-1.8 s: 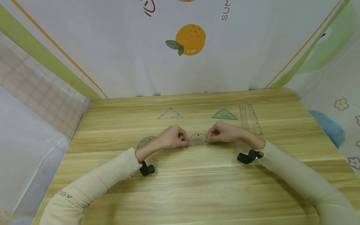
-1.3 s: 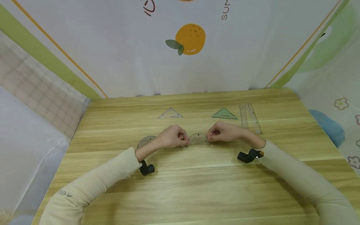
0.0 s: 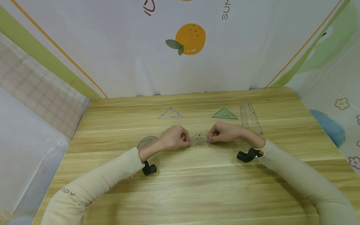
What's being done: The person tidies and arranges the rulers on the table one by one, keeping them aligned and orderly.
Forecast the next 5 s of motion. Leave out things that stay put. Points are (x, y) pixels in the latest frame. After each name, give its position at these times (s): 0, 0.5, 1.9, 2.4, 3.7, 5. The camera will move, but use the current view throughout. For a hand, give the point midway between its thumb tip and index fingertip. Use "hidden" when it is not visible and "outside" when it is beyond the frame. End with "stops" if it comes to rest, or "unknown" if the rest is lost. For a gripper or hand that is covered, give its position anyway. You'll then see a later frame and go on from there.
left hand: (186, 145) (186, 144) (179, 132) (172, 129) (159, 122) (155, 120)
right hand: (208, 142) (208, 141) (206, 129) (201, 125) (186, 117) (179, 113)

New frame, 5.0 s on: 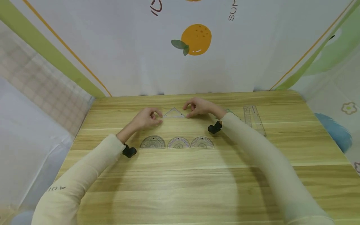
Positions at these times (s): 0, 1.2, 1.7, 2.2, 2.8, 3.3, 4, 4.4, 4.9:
right hand: (183, 113) (179, 114) (179, 113) (178, 114) (175, 113) stops

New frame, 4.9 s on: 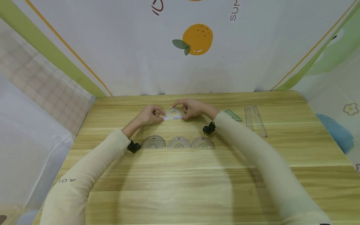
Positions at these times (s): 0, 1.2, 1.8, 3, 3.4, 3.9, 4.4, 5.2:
clear triangular set square: (174, 115) (174, 114) (177, 110) (184, 107) (187, 109) (192, 111) (196, 112) (198, 114)
left hand: (161, 118) (162, 120) (163, 118) (169, 115) (173, 117) (177, 119) (181, 120) (182, 122)
right hand: (175, 113) (182, 118) (184, 115) (192, 112) (196, 114) (200, 116) (204, 118) (206, 120)

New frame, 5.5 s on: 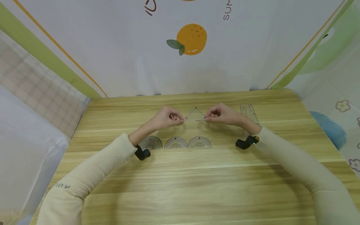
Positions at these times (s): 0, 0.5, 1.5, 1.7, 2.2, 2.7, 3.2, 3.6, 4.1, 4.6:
clear triangular set square: (196, 115) (201, 117) (210, 121) (212, 123) (216, 125) (219, 126) (224, 130) (225, 133) (227, 136) (230, 139)
left hand: (181, 122) (185, 124) (194, 129) (195, 130) (199, 132) (203, 134) (207, 137) (209, 139) (211, 142) (213, 144)
right hand: (204, 121) (210, 123) (219, 127) (220, 129) (224, 131) (228, 132) (233, 136) (234, 139) (237, 142) (238, 142)

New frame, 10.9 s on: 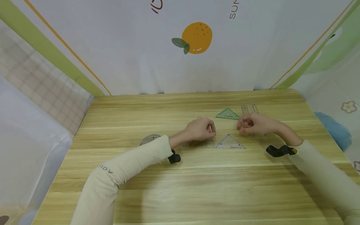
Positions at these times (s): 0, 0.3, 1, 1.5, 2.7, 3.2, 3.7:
left hand: (212, 134) (212, 131) (213, 124) (213, 121) (211, 114) (213, 115) (215, 115)
right hand: (237, 131) (236, 128) (235, 121) (233, 116) (230, 112) stops

